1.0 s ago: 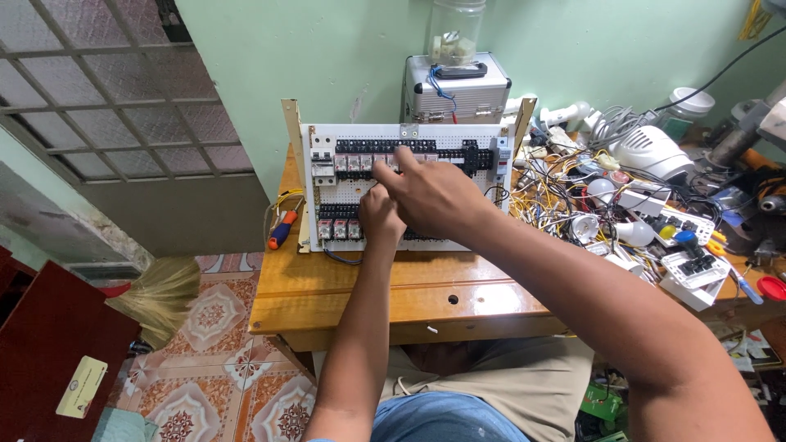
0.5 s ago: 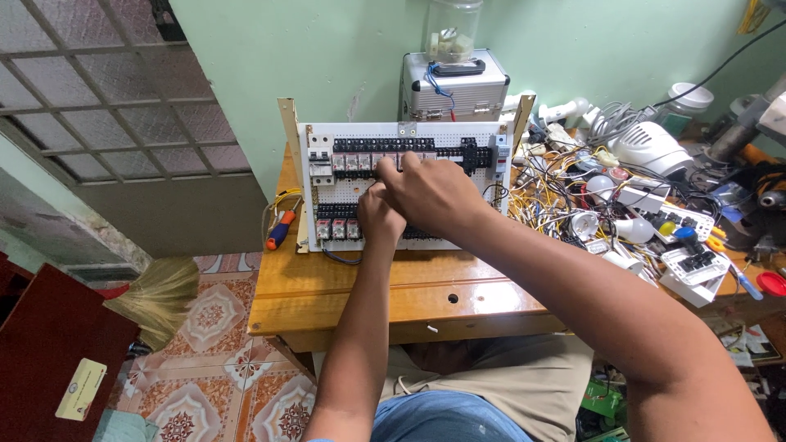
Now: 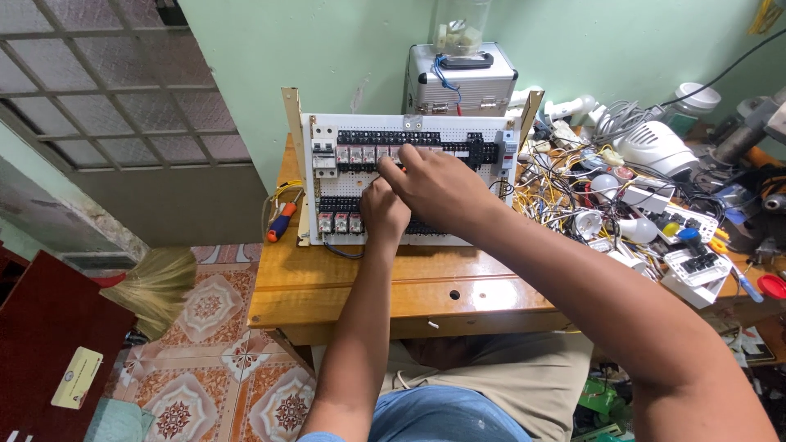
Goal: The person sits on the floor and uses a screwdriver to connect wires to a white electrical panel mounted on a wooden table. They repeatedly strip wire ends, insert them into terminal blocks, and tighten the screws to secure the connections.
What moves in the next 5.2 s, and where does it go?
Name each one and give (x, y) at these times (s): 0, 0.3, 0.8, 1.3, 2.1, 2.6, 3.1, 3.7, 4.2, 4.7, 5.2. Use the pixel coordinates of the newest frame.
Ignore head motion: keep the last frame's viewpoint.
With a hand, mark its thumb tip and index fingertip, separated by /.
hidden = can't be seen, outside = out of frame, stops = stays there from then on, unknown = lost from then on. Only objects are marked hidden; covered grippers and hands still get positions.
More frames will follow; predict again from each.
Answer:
orange and blue screwdriver: hidden hidden hidden (461, 190) (474, 253) (470, 255) (468, 255) (488, 260) hidden hidden hidden
short black wire: hidden hidden hidden (382, 174) (384, 174) (387, 174) (390, 173) (398, 176) (393, 177) (403, 179) (402, 179)
right hand: (400, 182)/(396, 169) (398, 183)/(398, 179) (390, 184)/(403, 180) (475, 182)/(476, 182) (496, 237)/(492, 245) (484, 240)/(482, 247) (485, 242)/(482, 248) (497, 229)/(495, 243) (416, 180)/(419, 180) stops

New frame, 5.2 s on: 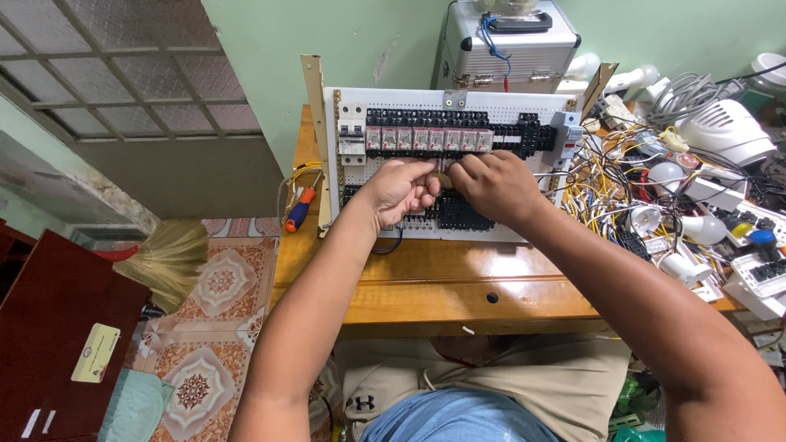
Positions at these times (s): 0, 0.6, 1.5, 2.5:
orange and blue screwdriver: hidden hidden (555, 285) (543, 299)
short black wire: (436, 167) (436, 168) (406, 163) (436, 172)
left hand: (432, 164)/(440, 170) (433, 168)/(440, 170) (414, 193)/(410, 189) (431, 186)/(443, 187)
right hand: (451, 176)/(463, 175) (456, 177)/(465, 181) (591, 242)/(577, 249) (548, 243)/(549, 253)

